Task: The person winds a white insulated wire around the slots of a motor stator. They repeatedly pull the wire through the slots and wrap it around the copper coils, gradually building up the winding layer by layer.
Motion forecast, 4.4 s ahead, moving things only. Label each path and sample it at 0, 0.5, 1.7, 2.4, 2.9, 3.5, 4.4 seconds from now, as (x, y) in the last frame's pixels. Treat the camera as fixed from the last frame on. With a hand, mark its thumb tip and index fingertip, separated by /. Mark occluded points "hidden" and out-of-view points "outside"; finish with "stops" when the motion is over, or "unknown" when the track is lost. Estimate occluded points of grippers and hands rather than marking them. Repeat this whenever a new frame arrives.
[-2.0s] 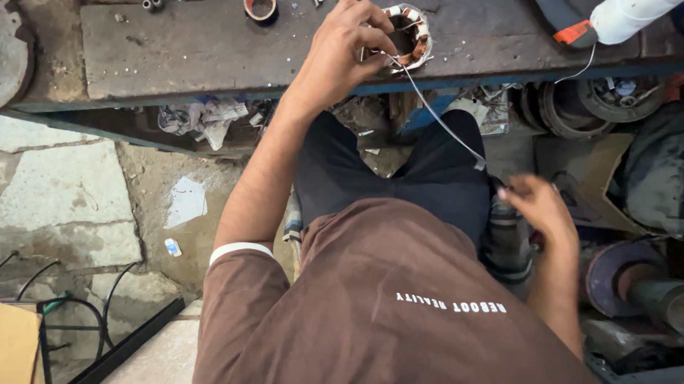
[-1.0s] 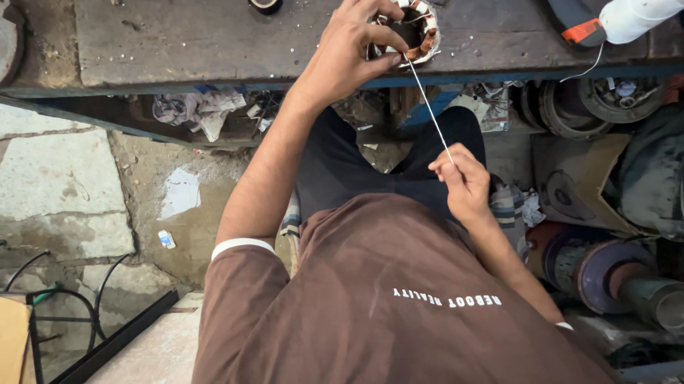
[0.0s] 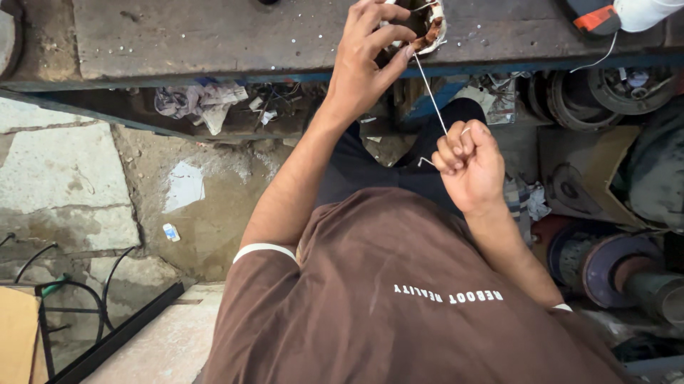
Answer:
white insulated wire: (435, 105) (427, 110) (428, 110) (427, 115) (427, 122) (433, 116) (415, 134)
left hand: (409, 50)/(409, 37) (413, 49)/(409, 40) (408, 60)/(416, 41) (401, 61)/(415, 47) (415, 50)/(413, 40) (404, 53)/(410, 42) (336, 140)/(332, 143)
right hand: (479, 122)/(472, 151) (465, 130)/(458, 160) (461, 138)/(455, 165) (459, 144)/(459, 172) (453, 170)/(434, 186) (466, 146)/(463, 174) (455, 121)/(441, 121)

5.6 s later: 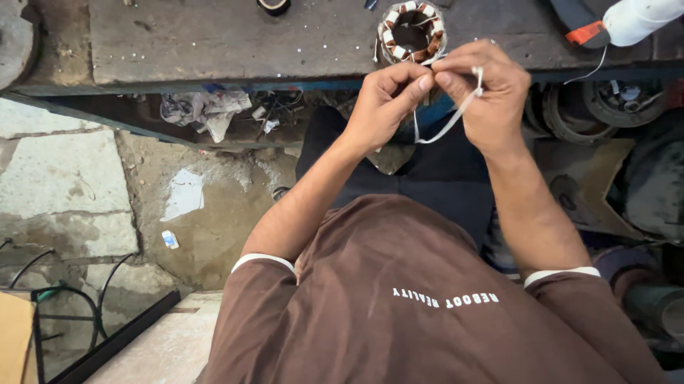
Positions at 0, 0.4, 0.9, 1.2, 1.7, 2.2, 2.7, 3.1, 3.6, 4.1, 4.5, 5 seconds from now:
white insulated wire: (447, 128) (478, 98) (470, 77) (471, 79) (479, 80) (427, 59) (426, 29) (419, 40) (387, 33) (384, 42) (387, 68) (406, 95)
left hand: (428, 79)/(435, 81) (369, 40)/(364, 36) (357, 33)/(348, 26) (357, 34)/(348, 25) (358, 34)/(349, 24) (366, 29)/(358, 21) (422, 32)/(418, 24) (428, 42)/(423, 34) (424, 39)/(416, 37) (425, 40)/(418, 36) (429, 41)/(423, 38) (430, 41)/(425, 36)
right hand: (439, 71)/(442, 64) outside outside outside outside outside outside outside (450, 8)/outside (428, 74)/(441, 70) (435, 71)/(443, 72) (439, 63)/(448, 66)

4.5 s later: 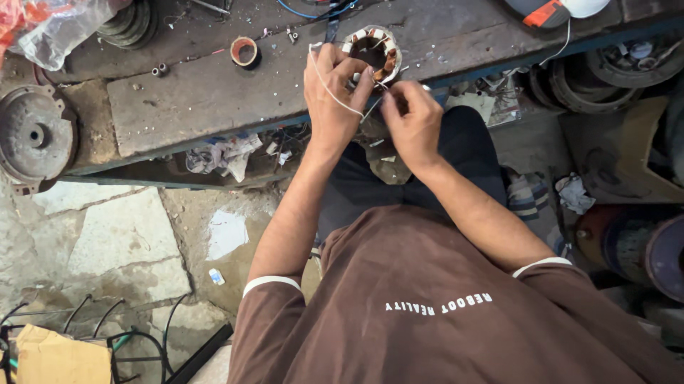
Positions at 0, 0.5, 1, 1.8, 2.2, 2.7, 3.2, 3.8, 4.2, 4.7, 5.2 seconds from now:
white insulated wire: (340, 102) (363, 123) (349, 144) (394, 93) (428, 126) (378, 127) (396, 126) (389, 131) (374, 130) (394, 129) (388, 136)
left hand: (371, 71)/(364, 70) (371, 71)/(364, 69) (372, 74)/(363, 71) (350, 61)/(348, 47) (347, 83)/(348, 74) (360, 97)/(363, 81) (362, 97)/(355, 77) (358, 92)/(354, 81) (357, 90)/(349, 83) (354, 86)/(349, 79) (362, 89)/(358, 81)
right hand: (387, 94)/(394, 93) (388, 87)/(396, 88) (388, 104)/(398, 107) (504, 163)/(499, 168) (531, 209)/(536, 210) (417, 140)/(421, 120) (404, 157)/(402, 158) (418, 139)/(422, 157) (404, 134)/(411, 157) (428, 136)/(432, 158) (416, 148)/(418, 169)

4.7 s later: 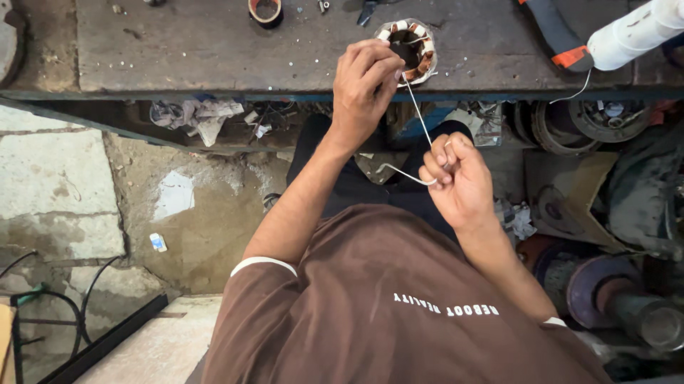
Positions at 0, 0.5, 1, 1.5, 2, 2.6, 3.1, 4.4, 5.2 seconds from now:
white insulated wire: (423, 126) (416, 132) (422, 121) (400, 145) (397, 147) (401, 123) (475, 89) (423, 78) (400, 60)
left hand: (398, 74)/(397, 64) (404, 78)/(405, 69) (418, 163)/(410, 142) (340, 148)/(337, 145) (295, 98)/(301, 79) (431, 76)/(451, 58) (392, 47)/(389, 37) (407, 53)/(403, 47) (413, 24)/outside
right hand: (456, 141)/(455, 163) (442, 150)/(438, 171) (462, 143)/(451, 164) (461, 139)/(448, 152) (449, 184)/(448, 157) (430, 74)/(431, 67) outside (413, 28)/(413, 20) (422, 82)/(427, 86)

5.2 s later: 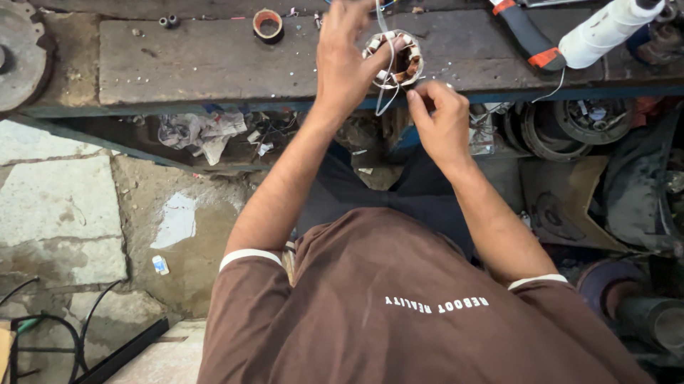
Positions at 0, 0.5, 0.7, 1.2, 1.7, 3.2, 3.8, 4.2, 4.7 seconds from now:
white insulated wire: (389, 73) (412, 98) (420, 113) (429, 141) (407, 112) (405, 125) (405, 120) (403, 148) (381, 106)
left hand: (399, 39)/(380, 16) (406, 27)/(403, 17) (387, 55)/(385, 44) (381, 85)/(385, 74) (393, 93)/(393, 82) (389, 100)/(393, 81) (408, 156)/(390, 134) (358, 162)/(357, 162) (378, 128)/(386, 114)
right hand: (411, 92)/(415, 96) (481, 189)/(480, 193) (493, 209)/(492, 212) (495, 235)/(498, 236) (409, 121)/(414, 112) (434, 132)/(434, 155) (439, 127)/(429, 147) (451, 128)/(436, 137) (439, 137)/(445, 132)

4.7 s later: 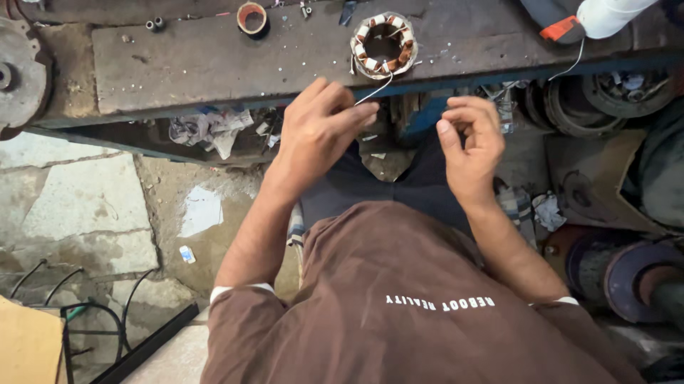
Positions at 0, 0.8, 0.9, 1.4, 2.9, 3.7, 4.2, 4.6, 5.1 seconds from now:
white insulated wire: (369, 96) (411, 56) (415, 57) (405, 48) (372, 110) (366, 81) (398, 75) (403, 34) (434, 89)
left hand: (368, 119)/(374, 104) (383, 67)/(381, 30) (382, 93)/(388, 67) (377, 125)/(380, 121) (386, 50)/(382, 43) (398, 42)/(385, 41) (404, 36)/(403, 19) unknown
right hand: (441, 122)/(447, 117) (406, 29)/(405, 22) (407, 19)/(407, 11) outside (400, 91)/(403, 91) (388, 96)/(389, 101) (415, 63)/(411, 78) (482, 125)/(477, 134) (536, 156)/(528, 164)

